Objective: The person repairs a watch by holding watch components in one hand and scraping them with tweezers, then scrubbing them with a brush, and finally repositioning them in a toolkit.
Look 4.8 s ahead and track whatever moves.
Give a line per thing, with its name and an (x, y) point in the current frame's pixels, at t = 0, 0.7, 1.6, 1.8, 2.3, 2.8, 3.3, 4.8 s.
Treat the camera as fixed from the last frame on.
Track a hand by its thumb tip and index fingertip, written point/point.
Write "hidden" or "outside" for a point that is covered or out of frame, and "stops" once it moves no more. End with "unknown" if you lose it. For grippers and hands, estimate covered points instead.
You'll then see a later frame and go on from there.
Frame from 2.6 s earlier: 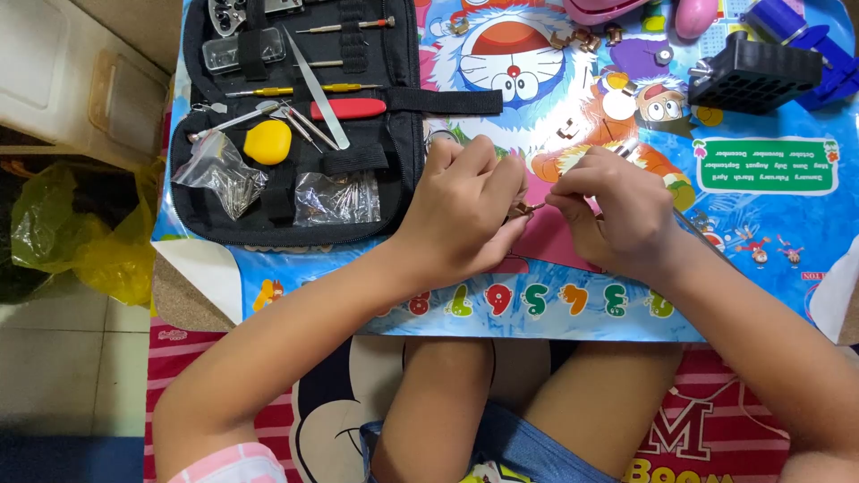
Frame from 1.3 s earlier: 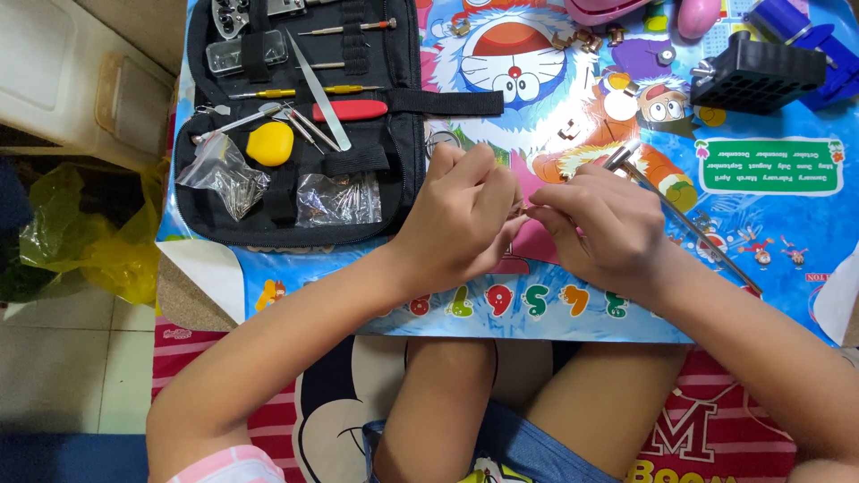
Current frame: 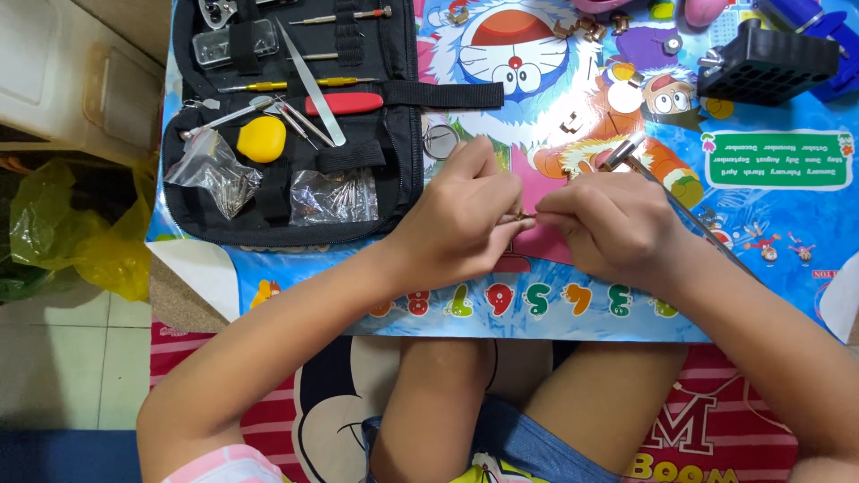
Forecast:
gold watch case: (507, 217) (521, 200) (514, 202) (514, 205) (518, 220) (521, 225) stops
thin metal pin tool: (532, 216) (576, 184) (612, 181) (605, 187) (594, 211) (577, 220) (565, 223) (596, 223)
left hand: (529, 208)/(502, 220) (532, 210)/(535, 175) (531, 219)/(526, 197) (537, 213)/(539, 198) (539, 218)/(539, 213) (539, 229)/(543, 220) (538, 231)/(541, 216) (555, 233)/(538, 217)
right hand: (544, 204)/(539, 207) (553, 180)/(578, 151) (579, 179)/(579, 177) (582, 186)/(574, 188) (576, 196)/(575, 210) (571, 206)/(565, 217) (574, 208)/(562, 218) (580, 208)/(548, 215)

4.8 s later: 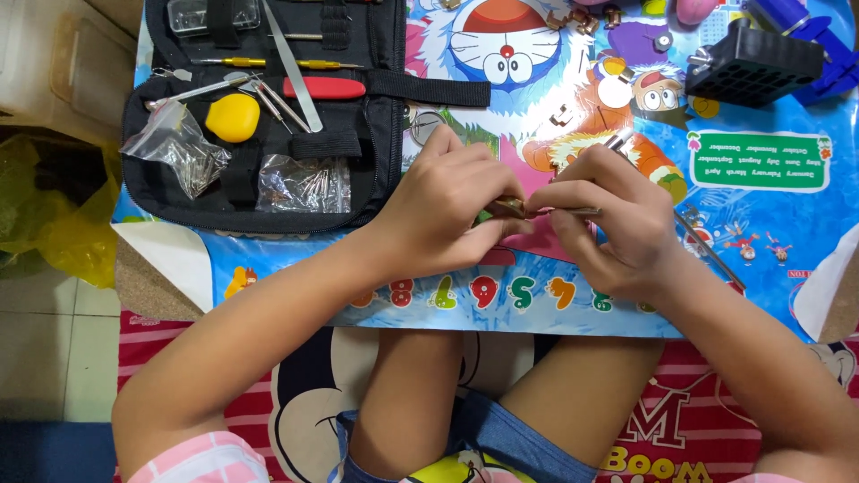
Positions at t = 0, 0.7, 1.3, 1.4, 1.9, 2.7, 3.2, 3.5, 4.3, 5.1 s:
gold watch case: (505, 207) (504, 210) (502, 211) (501, 209) (510, 184) (505, 188) (509, 170) (501, 162) (504, 163) (515, 171)
thin metal pin tool: (574, 211) (565, 210) (564, 214) (568, 209) (576, 179) (563, 187) (605, 151) (581, 178) (582, 172) (626, 154)
left hand: (534, 220)/(517, 203) (524, 225)/(513, 212) (510, 225)/(508, 214) (516, 226)/(509, 212) (530, 198)/(518, 187) (530, 194)/(513, 198) (515, 151)/(508, 170) (505, 143)/(501, 162) (514, 144)/(511, 162) (517, 136)/(515, 174)
right hand: (559, 195)/(527, 201) (548, 212)/(556, 209) (542, 218)/(544, 215) (541, 215)/(546, 213) (541, 194)/(548, 188) (527, 207)/(537, 202) (570, 168)/(557, 143) (520, 201)/(571, 198) (523, 181)/(564, 212) (548, 165)/(606, 198)

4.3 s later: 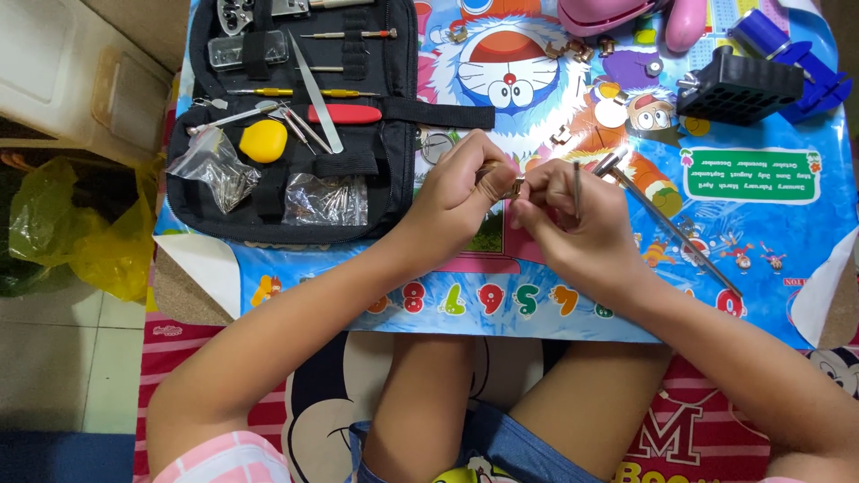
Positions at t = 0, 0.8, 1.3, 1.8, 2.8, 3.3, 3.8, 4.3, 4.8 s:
gold watch case: (506, 182) (516, 189) (525, 188) (525, 182) (531, 199) (530, 204) (530, 202) (530, 206) (522, 209)
thin metal pin tool: (577, 190) (615, 174) (636, 171) (636, 167) (616, 180) (628, 177) (626, 181) (610, 185) (576, 192)
left hand: (514, 165)/(512, 182) (516, 158)/(516, 192) (529, 167)/(525, 190) (516, 167)/(512, 181) (532, 213)/(537, 193) (536, 219)/(537, 204) (529, 218)/(537, 197) (527, 221)/(537, 205) (530, 224)/(540, 212)
right hand: (523, 199)/(561, 226) (545, 184)/(599, 213) (545, 185)/(616, 218) (567, 184)/(615, 199) (568, 194)/(581, 187) (578, 186)/(589, 182) (572, 192)/(588, 188) (556, 198)/(575, 189) (551, 209)/(579, 173)

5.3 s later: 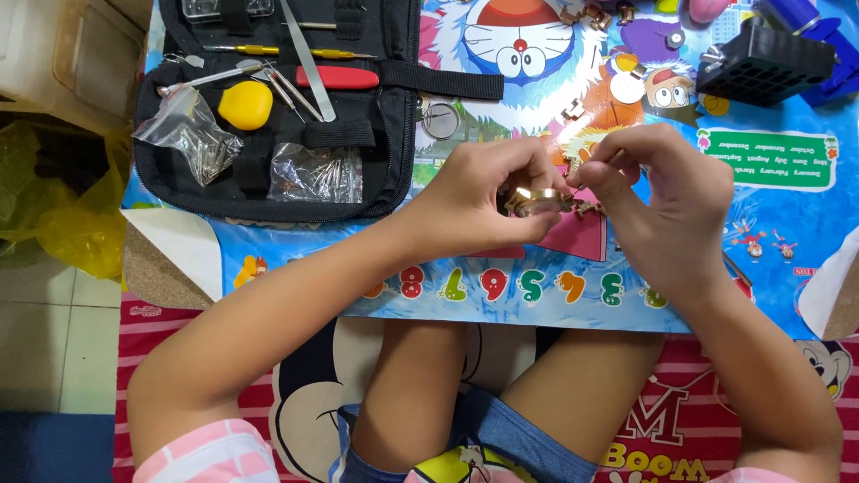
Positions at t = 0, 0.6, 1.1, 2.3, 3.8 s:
gold watch case: (534, 201) (529, 201) (527, 202) (522, 170) (535, 192)
thin metal pin tool: (607, 161) (598, 169) (580, 172) (561, 183) (563, 203)
left hand: (551, 221)/(538, 201) (548, 217)/(524, 193) (540, 220)/(519, 197) (546, 176)/(535, 161) (547, 188)/(537, 183)
right hand: (579, 169)/(599, 157) (577, 171)/(591, 160) (563, 182)/(567, 168) (568, 168)/(576, 178) (574, 177)/(575, 203)

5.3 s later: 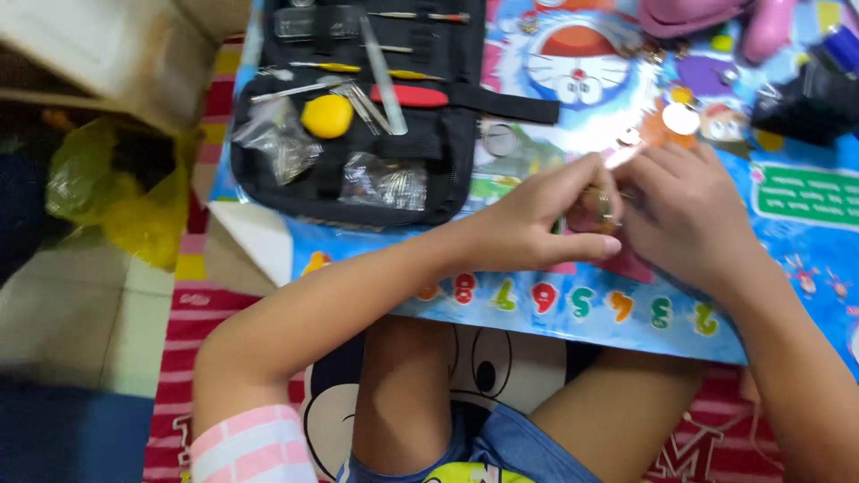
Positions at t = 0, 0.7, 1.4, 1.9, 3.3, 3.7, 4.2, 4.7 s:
gold watch case: (600, 211) (590, 190) (584, 187) (597, 177) (585, 156) (595, 162) (579, 140) (586, 150)
left hand: (610, 252)/(602, 218) (579, 213)/(598, 187) (583, 217)/(590, 191) (609, 207)/(593, 171) (600, 161)/(598, 152) (604, 179)/(595, 161) (586, 156)/(579, 138) (591, 165)/(596, 148)
right hand: (623, 205)/(619, 184) (602, 220)/(607, 189) (602, 202)/(603, 201) (629, 176)/(619, 187) (606, 197)/(601, 204) (613, 180)/(604, 182) (593, 201)/(597, 217) (704, 144)/(703, 133)

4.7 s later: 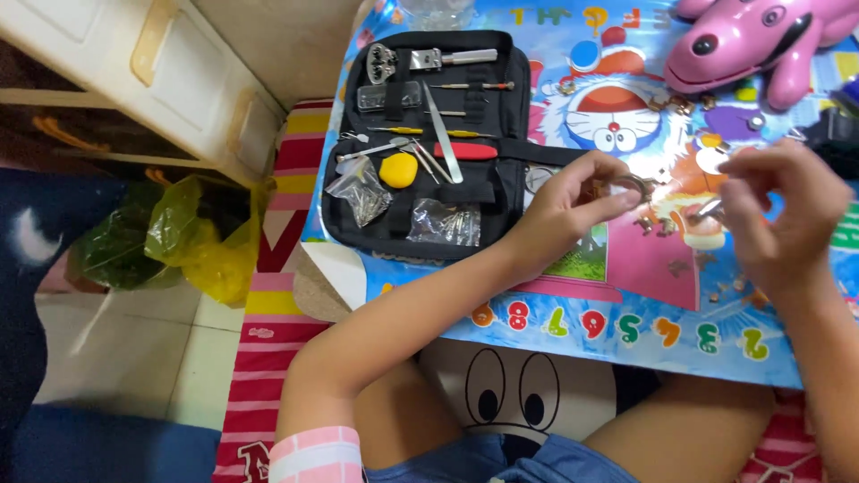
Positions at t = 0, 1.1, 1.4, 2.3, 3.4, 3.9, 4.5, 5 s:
gold watch case: (623, 189) (628, 196) (638, 194) (633, 207) (633, 209) (631, 225) (635, 230) (629, 212)
left hand: (628, 202)/(631, 187) (645, 203)/(645, 187) (656, 202)/(657, 187) (648, 219)/(653, 212) (647, 220)/(637, 221) (663, 231)/(660, 238) (668, 240)/(663, 235) (641, 196)/(641, 212)
right hand: (730, 184)/(729, 174) (660, 207)/(655, 230) (669, 202)/(652, 222) (652, 224)/(657, 214) (650, 223)/(651, 221) (644, 235)/(639, 233) (651, 238)/(644, 232) (646, 232)/(650, 195)

